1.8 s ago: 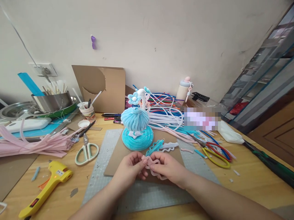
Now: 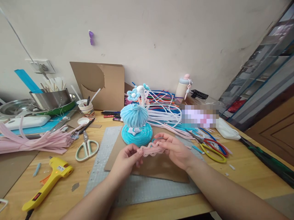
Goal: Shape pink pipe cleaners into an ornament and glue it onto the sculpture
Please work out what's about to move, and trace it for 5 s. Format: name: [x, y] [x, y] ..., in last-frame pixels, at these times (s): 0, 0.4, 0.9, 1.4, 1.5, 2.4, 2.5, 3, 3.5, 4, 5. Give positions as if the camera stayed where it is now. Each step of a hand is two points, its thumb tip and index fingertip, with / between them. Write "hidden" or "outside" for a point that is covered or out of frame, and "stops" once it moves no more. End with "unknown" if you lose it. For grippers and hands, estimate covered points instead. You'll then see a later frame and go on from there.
pink wavy pipe cleaner ornament: [152, 150] [151, 145] [146, 155] [142, 154] [142, 154] [146, 150] [146, 149] [147, 151] [148, 151] [149, 152] [146, 147]
left hand: [145, 150]/[140, 156] [149, 154]/[144, 159] [150, 155]/[149, 157] [149, 153]/[145, 158] [149, 154]/[145, 158] [140, 146]/[140, 147] [140, 146]/[140, 148] [142, 148]/[142, 148] [144, 151]/[144, 151] stops
right hand: [159, 142]/[156, 138] [153, 148]/[150, 147] [146, 163]/[149, 162] [148, 157]/[150, 160] [148, 157]/[150, 160] [152, 146]/[152, 149] [152, 146]/[153, 150] [153, 146]/[155, 150] [153, 146]/[155, 149] [154, 146]/[157, 149] [152, 148]/[151, 153]

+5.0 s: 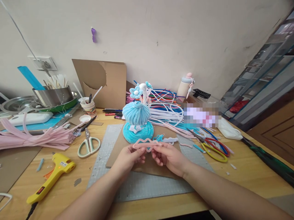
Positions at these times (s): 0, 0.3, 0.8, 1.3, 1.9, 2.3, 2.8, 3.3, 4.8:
pink wavy pipe cleaner ornament: [147, 145] [145, 147] [145, 146] [145, 149] [144, 149] [145, 151] [148, 151] [148, 150] [144, 147]
left hand: [147, 148]/[147, 149] [149, 151]/[148, 154] [144, 145]/[143, 151] [146, 146]/[145, 150] [145, 147]/[142, 149] [148, 151]/[143, 153] [148, 150]/[146, 152] [145, 150]/[144, 152] [138, 140]/[139, 141]
right hand: [154, 145]/[153, 151] [153, 146]/[153, 152] [150, 152]/[151, 156] [149, 154]/[153, 161] [152, 148]/[152, 150] [151, 150]/[154, 153] [152, 150]/[155, 154] [155, 151]/[154, 154] [151, 148]/[152, 152]

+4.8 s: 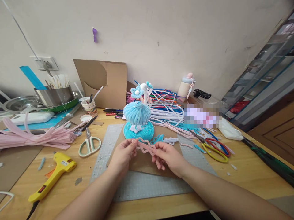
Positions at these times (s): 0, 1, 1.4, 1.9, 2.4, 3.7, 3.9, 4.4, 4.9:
pink wavy pipe cleaner ornament: [145, 147] [153, 159] [152, 157] [152, 160] [151, 157] [141, 149] [143, 150] [143, 148] [144, 144]
left hand: [139, 140]/[140, 141] [146, 146]/[144, 150] [144, 145]/[143, 148] [147, 147]/[145, 151] [143, 143]/[142, 148] [151, 152]/[152, 154] [154, 156]/[154, 154] [152, 153]/[153, 154] [150, 152]/[152, 151]
right hand: [152, 148]/[153, 152] [149, 153]/[150, 158] [148, 156]/[150, 162] [148, 160]/[153, 166] [153, 148]/[151, 155] [151, 151]/[151, 158] [152, 149]/[152, 157] [151, 152]/[151, 156] [151, 154]/[152, 155]

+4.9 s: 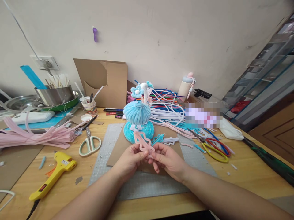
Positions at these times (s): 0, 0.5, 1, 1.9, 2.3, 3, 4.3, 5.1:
pink wavy pipe cleaner ornament: [144, 143] [144, 144] [145, 149] [157, 165] [157, 166] [152, 158] [160, 146] [148, 163]
left hand: [150, 151]/[151, 151] [140, 140]/[142, 140] [147, 146]/[145, 151] [152, 152]/[150, 154] [153, 153]/[149, 157] [149, 149]/[146, 152] [125, 134]/[124, 132] [128, 135]/[124, 129]
right hand: [151, 154]/[152, 155] [153, 150]/[155, 149] [149, 151]/[150, 154] [148, 157]/[153, 162] [148, 158]/[155, 161] [148, 157]/[152, 158] [160, 143]/[159, 138] [152, 117]/[151, 116]

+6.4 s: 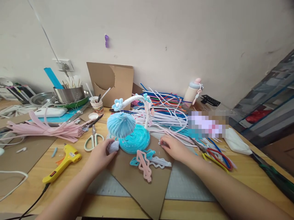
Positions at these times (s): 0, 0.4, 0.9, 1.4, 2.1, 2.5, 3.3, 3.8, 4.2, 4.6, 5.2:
pink wavy pipe cleaner ornament: [144, 165] [144, 165] [144, 165] [144, 165] [128, 158] [115, 126] [126, 130] [125, 133] [123, 131] [125, 132] [128, 131]
blue pipe cleaner lamp sculpture: [130, 128] [133, 126] [137, 129] [140, 131] [139, 130] [140, 131] hidden hidden [143, 134] stops
flat cardboard work board: [139, 166] [139, 166] [147, 163] [151, 159] [147, 158] [145, 162] hidden hidden [150, 169] stops
pale lavender pipe cleaner star: [113, 147] [138, 180] stops
left hand: [116, 151]/[115, 141] [123, 153]/[123, 132] [134, 163]/[132, 145] [133, 172]/[135, 158] [135, 160]/[136, 164] [124, 125]/[124, 128] [132, 132]/[133, 131] [132, 135]/[132, 134] [130, 132]/[130, 131] [132, 134]/[132, 132] [133, 133]/[132, 134]
right hand: [164, 146]/[161, 145] [156, 136]/[150, 136] [158, 124]/[150, 128] [160, 133]/[160, 136] [131, 174]/[134, 169] [154, 137]/[153, 138] unknown

